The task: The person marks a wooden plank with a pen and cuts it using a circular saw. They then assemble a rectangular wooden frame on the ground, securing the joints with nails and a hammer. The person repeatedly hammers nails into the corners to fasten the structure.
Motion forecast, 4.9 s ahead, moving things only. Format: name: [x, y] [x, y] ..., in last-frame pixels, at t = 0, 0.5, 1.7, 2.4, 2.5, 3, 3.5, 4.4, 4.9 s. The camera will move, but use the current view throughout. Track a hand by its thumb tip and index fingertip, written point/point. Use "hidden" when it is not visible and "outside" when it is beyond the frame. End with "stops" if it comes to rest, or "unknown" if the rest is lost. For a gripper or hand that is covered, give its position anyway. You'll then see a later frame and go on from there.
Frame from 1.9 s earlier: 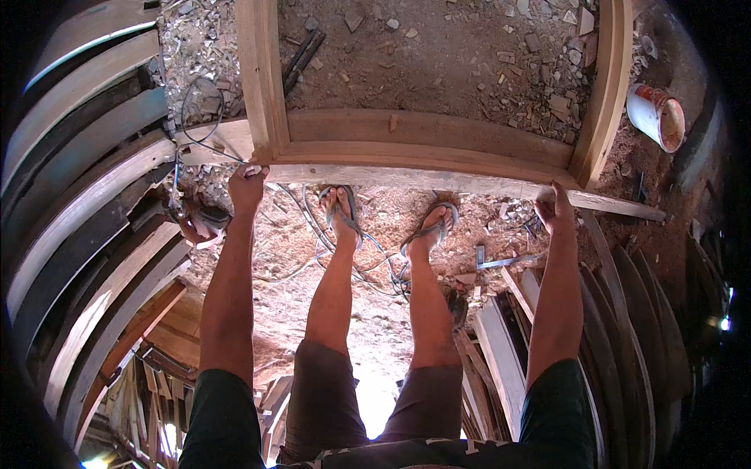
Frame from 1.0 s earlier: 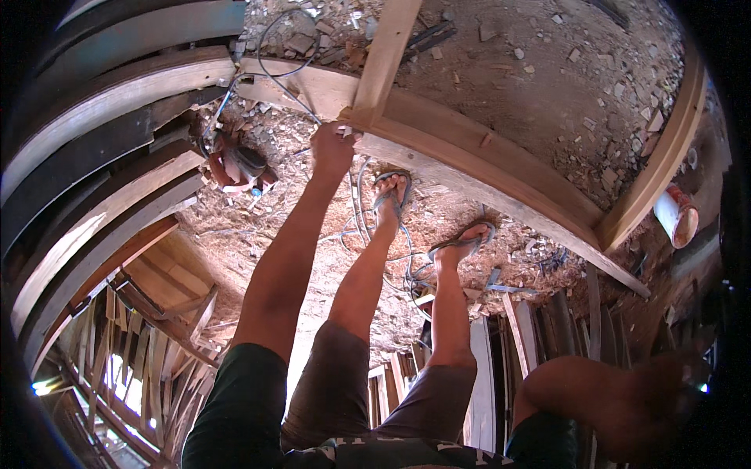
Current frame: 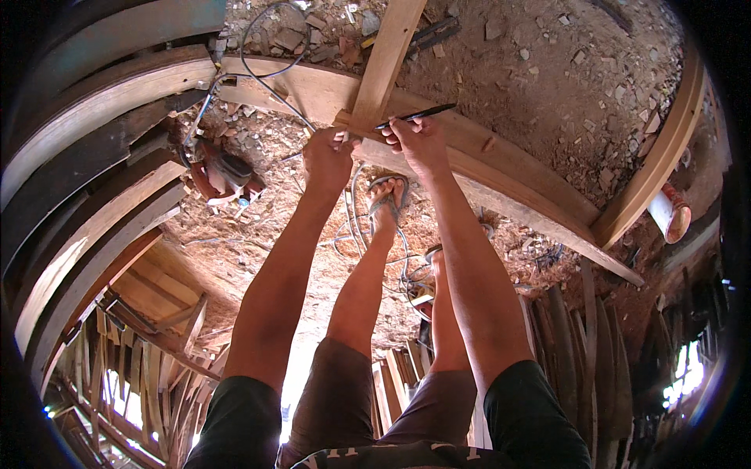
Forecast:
long pale wooden plank: [493, 199] [491, 198] [492, 196] [491, 197] [492, 197] [527, 216] [561, 233] stops
black pen: [417, 115] [416, 115] [412, 117] [407, 116] [421, 122] [543, 299] [567, 299] [602, 236] [604, 237]
left hand: [354, 144]/[345, 130] [358, 142]/[350, 129] [354, 141]/[347, 133] [353, 141]/[344, 132] [354, 139]/[343, 129] [356, 128]/[346, 104] [542, 222]/[545, 203] [533, 215]/[536, 206] [529, 214]/[532, 205]
right hand: [392, 118]/[388, 126] [392, 122]/[388, 129] [387, 122]/[384, 130] [385, 122]/[382, 129] [399, 120]/[394, 123] [537, 290]/[538, 283] [564, 295]/[568, 288] [596, 238]/[590, 237] [598, 239]/[593, 237]

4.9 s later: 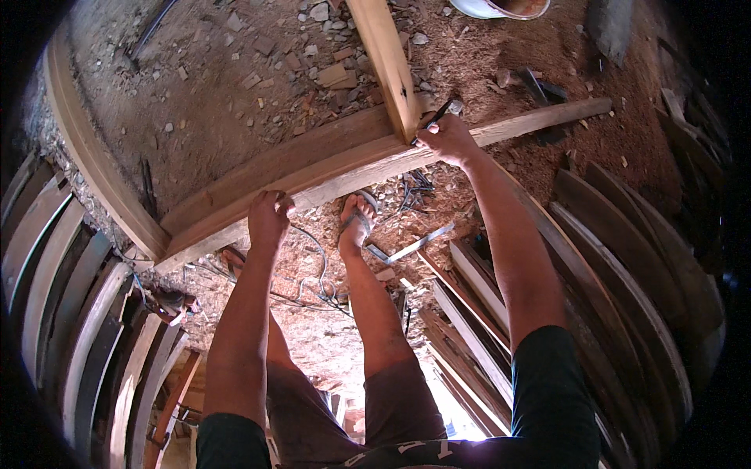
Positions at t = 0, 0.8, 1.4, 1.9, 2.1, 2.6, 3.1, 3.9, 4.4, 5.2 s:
long pale wooden plank: [375, 174] [385, 167] [383, 167] [386, 162] [385, 161] [370, 153] [342, 144] [300, 154] [346, 149] [319, 151]
black pen: [433, 120] [479, 142] [453, 158] [450, 192] [459, 239] hidden hidden hidden hidden hidden
red and grey circular saw: [393, 312] [393, 312] [393, 312] [393, 312] [393, 312] [393, 312] [393, 312] [396, 316] [403, 342] [455, 205]
left hand: [286, 206]/[281, 197] [285, 207]/[281, 200] [282, 205]/[278, 198] [279, 207]/[276, 199] [281, 205]/[277, 198] [283, 195]/[276, 186] [277, 183]/[266, 172] [273, 174]/[265, 170] [305, 184]/[293, 156] [284, 191]/[273, 157]
right hand: [415, 135]/[419, 135] [453, 144]/[453, 143] [439, 155]/[438, 147] [437, 182]/[439, 175] [450, 231]/[453, 225] [576, 459]/[579, 440] unknown

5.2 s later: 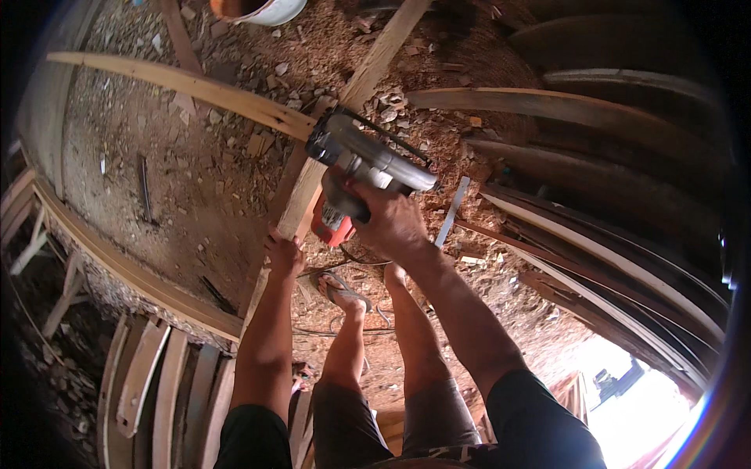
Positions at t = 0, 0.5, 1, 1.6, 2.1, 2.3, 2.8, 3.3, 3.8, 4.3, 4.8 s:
long pale wooden plank: [303, 197] [272, 202] [269, 214] [267, 234] [271, 235] [271, 241] [288, 223] [299, 189] [259, 165] [225, 174] [240, 217]
red and grey circular saw: [361, 168] [384, 152] [381, 153] [362, 145] [349, 135] [338, 130] [344, 154] [462, 346] [490, 341] [490, 292] [489, 292]
left hand: [296, 242]/[270, 224] [287, 241]/[259, 226] [289, 239]/[261, 227] [288, 246]/[260, 230] [292, 243]/[266, 229] [293, 244]/[266, 232] [298, 242]/[270, 230] [299, 224]/[272, 214] [285, 227]/[254, 203] [263, 267]/[242, 248] [248, 336]/[230, 322]
right hand: [357, 215]/[352, 187] [341, 218]/[347, 190] [350, 212]/[344, 185] [335, 207]/[330, 181] [324, 197]/[317, 172] [314, 191]/[307, 165] [339, 216]/[327, 183] [437, 385]/[450, 367] [467, 347]/[480, 333] [464, 280]/[469, 275] [449, 296]/[459, 282]

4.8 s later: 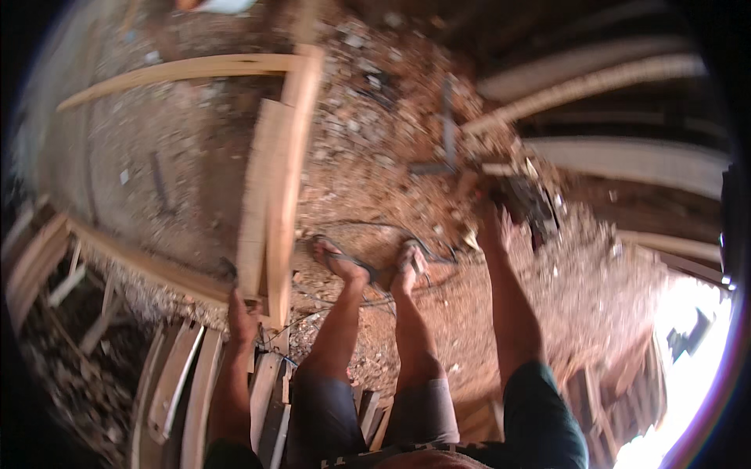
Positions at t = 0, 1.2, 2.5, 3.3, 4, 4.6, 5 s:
long pale wooden plank: [257, 199] [72, 158] stops
thin reddish-brown wooden slat: [166, 41] [166, 41] [166, 41] [166, 41] [166, 41] [166, 41] [187, 46]
left hand: [257, 301]/[236, 284] [263, 408]/[263, 401] unknown
right hand: [486, 225]/[492, 205] [362, 241]/[369, 221] unknown

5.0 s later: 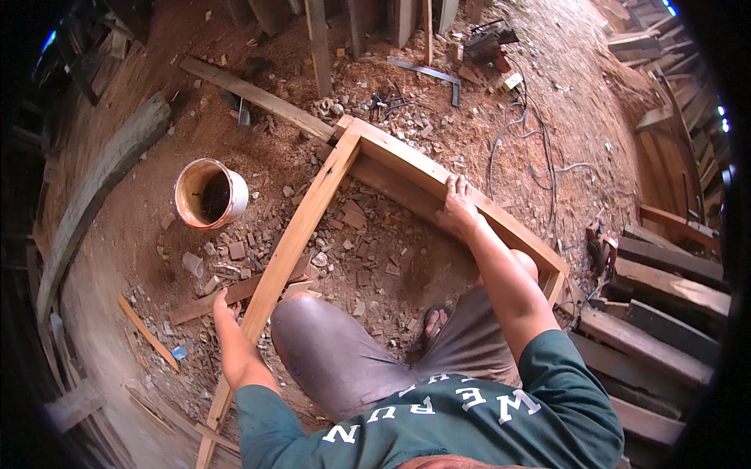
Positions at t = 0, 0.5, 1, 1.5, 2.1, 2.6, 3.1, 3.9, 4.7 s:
thin reddish-brown wooden slat: [238, 292] [230, 290] [221, 298] [210, 285] [110, 282] [450, 262] [619, 192] [517, 292] [516, 286]
left hand: [222, 285]/[226, 291] [211, 294]/[211, 295] [197, 304]/[199, 306] [183, 291]/[183, 290] [110, 290]/[102, 287] [428, 218]/[425, 206] [296, 226]/[278, 213] [289, 229]/[272, 216] [291, 225]/[273, 217]
right hand: [438, 212]/[453, 176] [440, 210]/[450, 173] [443, 211]/[450, 173] [453, 218]/[460, 177] [435, 209]/[442, 176] [438, 149]/[410, 165] [592, 215]/[594, 210] [497, 291]/[519, 280] [497, 285]/[514, 271]

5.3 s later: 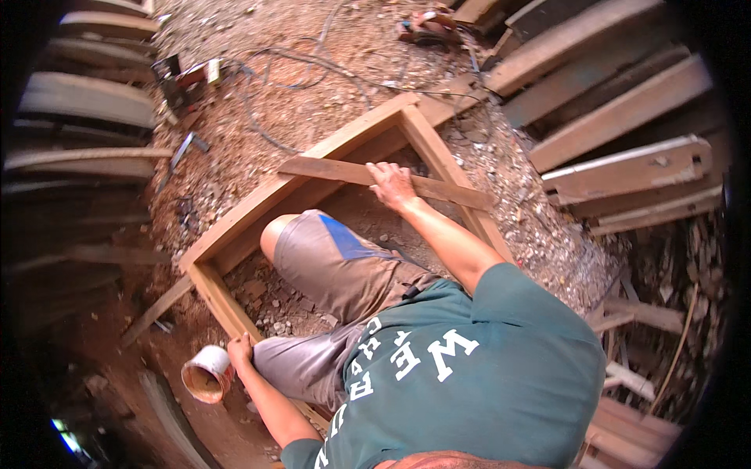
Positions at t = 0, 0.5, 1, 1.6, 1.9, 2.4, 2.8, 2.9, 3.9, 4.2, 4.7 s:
thin reddish-brown wooden slat: [385, 178] [380, 177] [368, 183] [387, 200] stops
left hand: [246, 333]/[240, 340] [248, 334]/[240, 339] [285, 372]/[281, 385] [350, 401]/[360, 411] [405, 394]/[412, 403] [281, 452]/[280, 451] [225, 393]/[224, 392] [212, 382]/[211, 380] [215, 358]/[213, 354] stops
right hand: [372, 188]/[369, 164] [379, 188]/[374, 163] [331, 182]/[327, 162] [258, 206]/[248, 200] [260, 202]/[250, 195] [258, 201]/[252, 193] [259, 194]/[246, 182] [256, 196]/[240, 183] [331, 237]/[327, 220] stops

